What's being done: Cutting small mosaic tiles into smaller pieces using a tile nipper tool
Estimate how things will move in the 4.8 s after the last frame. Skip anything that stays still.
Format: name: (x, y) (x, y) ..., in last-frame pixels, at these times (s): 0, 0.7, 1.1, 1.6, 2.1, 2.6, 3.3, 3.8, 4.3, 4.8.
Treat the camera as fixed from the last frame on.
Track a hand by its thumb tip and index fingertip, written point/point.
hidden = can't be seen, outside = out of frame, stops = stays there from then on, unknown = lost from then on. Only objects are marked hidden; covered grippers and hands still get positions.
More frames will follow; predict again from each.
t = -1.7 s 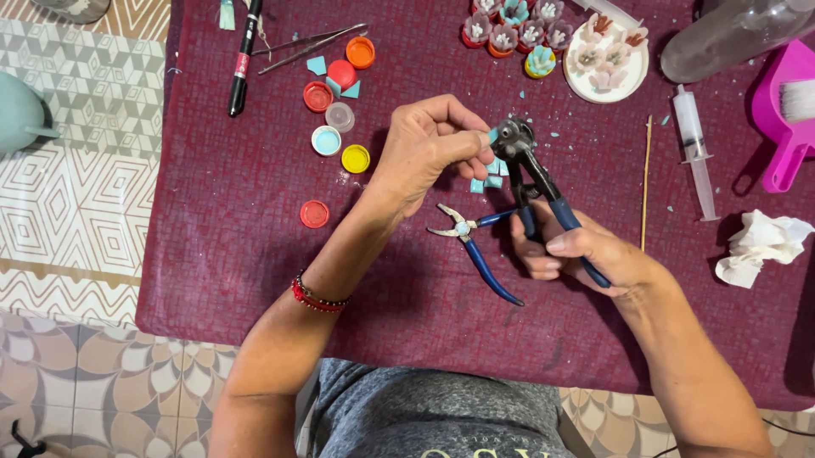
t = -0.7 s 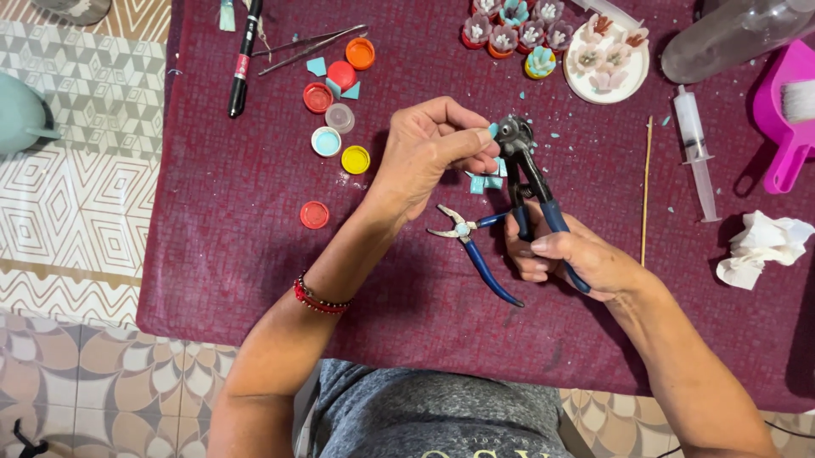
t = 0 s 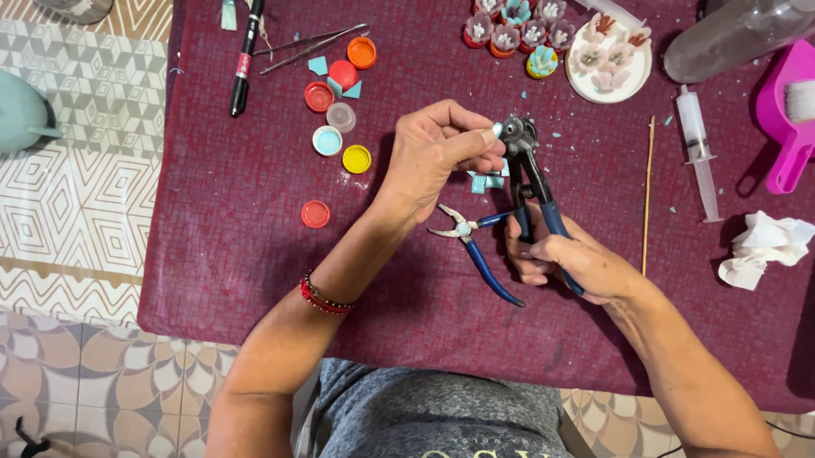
black wheeled tile nipper with dark blue handles: (530, 181) (535, 180) (562, 160) (543, 178) (546, 174) (547, 174) (540, 181) (538, 182) (536, 186) (532, 186)
left hand: (494, 137)/(494, 127) (493, 139)/(492, 127) (497, 138)/(499, 122) (483, 137)/(490, 121) (482, 142)/(485, 123) (489, 126)/(485, 113) (490, 137)/(492, 123) stops
right hand: (526, 252)/(509, 236) (543, 253)/(520, 238) (558, 227)/(544, 212) (556, 251)/(525, 229) (559, 248)/(526, 223) (556, 249)/(527, 224) (553, 254)/(519, 229) (549, 259)/(517, 233) (541, 254)/(524, 239) (535, 256)/(514, 236)

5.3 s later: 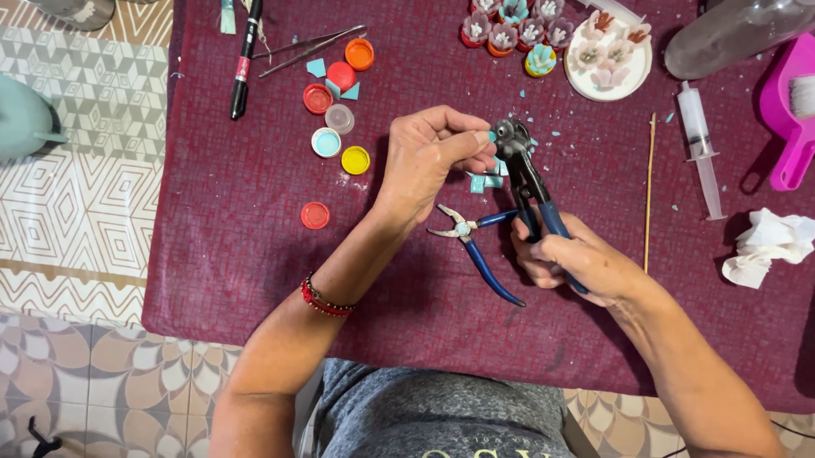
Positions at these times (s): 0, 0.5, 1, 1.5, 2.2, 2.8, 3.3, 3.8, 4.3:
black wheeled tile nipper with dark blue handles: (528, 184) (533, 188) (532, 186) (554, 168) (544, 176) (537, 182) stops
left hand: (486, 138)/(489, 127) (485, 141)/(487, 131) (485, 142)/(487, 130) (498, 141)/(499, 126) (490, 133)/(494, 110) (490, 146)/(491, 125) stops
right hand: (529, 253)/(517, 240) (551, 266)/(516, 238) (543, 263)/(523, 248) (566, 247)/(535, 221) (558, 255)/(526, 227) (550, 259)/(523, 237) (545, 254)/(528, 242) (557, 261)/(513, 231) (553, 260)/(514, 232)

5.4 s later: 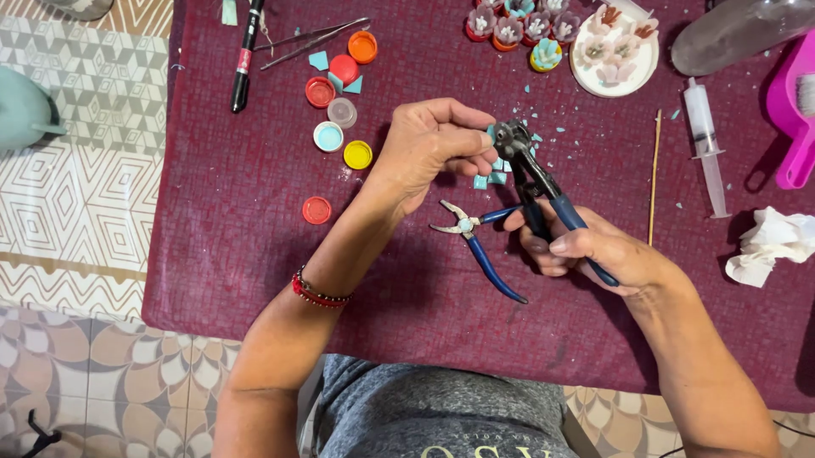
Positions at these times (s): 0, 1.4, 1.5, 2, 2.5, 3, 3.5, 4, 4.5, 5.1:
right hand: (556, 254)/(513, 231) (548, 254)/(523, 237) (546, 256)/(521, 239) (544, 250)/(516, 235) (545, 255)/(514, 238) (551, 257)/(516, 235) (538, 255)/(521, 242) (547, 255)/(513, 239) (543, 263)/(511, 239) (532, 251)/(534, 249)

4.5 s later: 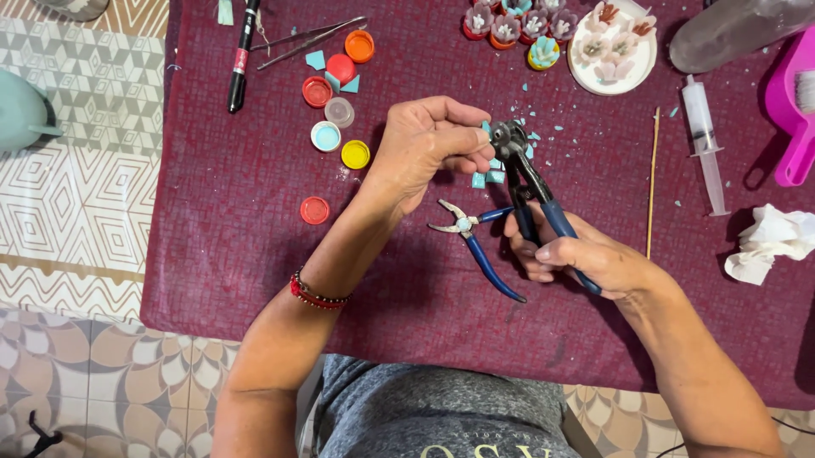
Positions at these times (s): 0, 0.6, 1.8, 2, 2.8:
black wheeled tile nipper with dark blue handles: (527, 184) (530, 182) (529, 183) (529, 183) (561, 155)
left hand: (486, 138)/(488, 119) (487, 137)/(489, 118) (487, 143)/(494, 120) (488, 145)/(495, 120) (490, 128)/(503, 103)
right hand: (541, 261)/(509, 238) (530, 250)/(532, 248) (540, 251)/(509, 231) (542, 257)/(508, 234) (568, 228)/(535, 210)

